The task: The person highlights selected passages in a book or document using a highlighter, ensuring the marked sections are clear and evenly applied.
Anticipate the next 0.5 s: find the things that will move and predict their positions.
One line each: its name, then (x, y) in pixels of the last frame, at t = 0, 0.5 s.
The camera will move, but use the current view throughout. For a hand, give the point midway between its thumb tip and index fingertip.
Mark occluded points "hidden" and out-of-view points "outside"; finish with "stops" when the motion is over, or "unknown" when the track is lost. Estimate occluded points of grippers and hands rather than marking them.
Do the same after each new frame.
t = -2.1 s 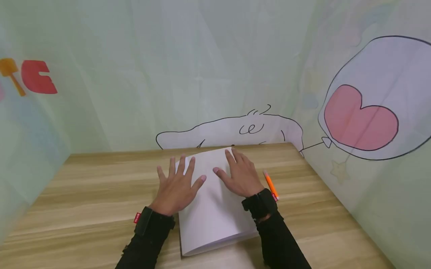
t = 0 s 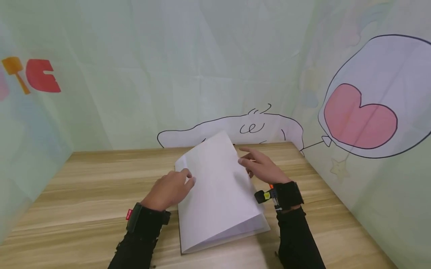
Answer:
left hand: (186, 178) (189, 167)
right hand: (231, 154) (229, 144)

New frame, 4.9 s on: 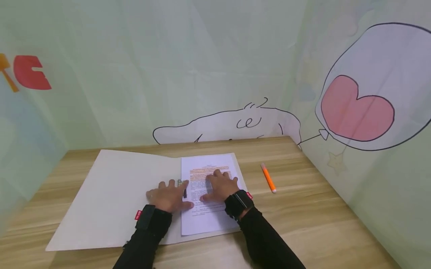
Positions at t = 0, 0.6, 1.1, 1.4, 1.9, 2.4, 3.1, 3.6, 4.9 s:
orange highlighter: (269, 178) (269, 178) (265, 171) (262, 168) (221, 169) (213, 169) (209, 167) (211, 166) (234, 145)
clear highlighter cap: (263, 167) (263, 166) (262, 166) (257, 167) (207, 169) (202, 168) (202, 166) (200, 165) (231, 257)
left hand: (182, 193) (182, 188) (181, 178) (185, 175) (202, 171) (200, 171) (199, 168) (194, 166) (227, 236)
right hand: (196, 187) (224, 163) (257, 173) (253, 169) (213, 170) (197, 173) (196, 169) (198, 164) (226, 145)

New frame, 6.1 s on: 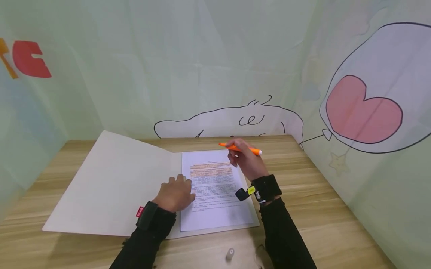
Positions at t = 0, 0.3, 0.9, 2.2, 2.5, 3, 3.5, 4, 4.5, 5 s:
white folder with clipped printed pages: (160, 191) (161, 191) (163, 198) (167, 197) stops
orange highlighter: (240, 148) (238, 151) (226, 161) (214, 172) (213, 172) (213, 173) (215, 172) stops
left hand: (184, 191) (182, 192) (195, 195) stops
right hand: (221, 144) (220, 149) (210, 161) (199, 175) (198, 175) (198, 176) (199, 175) (200, 175) stops

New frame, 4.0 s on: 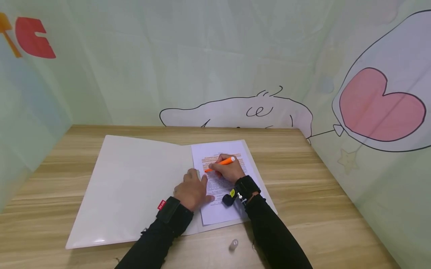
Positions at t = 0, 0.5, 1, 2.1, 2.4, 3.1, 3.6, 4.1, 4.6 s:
orange highlighter: (221, 164) (222, 165) (223, 164) (224, 163) (225, 164) (227, 163) (228, 163) (232, 162) (232, 162)
right hand: (206, 166) (207, 166) (208, 165) (209, 165) (211, 165) (211, 165) (214, 164) stops

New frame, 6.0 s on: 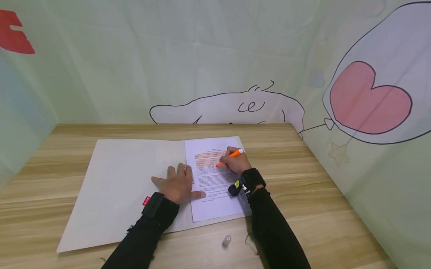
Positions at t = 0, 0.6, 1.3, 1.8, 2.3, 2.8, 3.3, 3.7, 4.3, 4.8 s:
orange highlighter: (230, 158) (233, 157) (234, 157) (236, 157) (238, 156) (241, 156) (242, 156) (244, 156) (247, 155) (248, 156)
right hand: (215, 159) (218, 159) (220, 159) (222, 159) (223, 158) (226, 158) (227, 158) (229, 158) (232, 157) (234, 157)

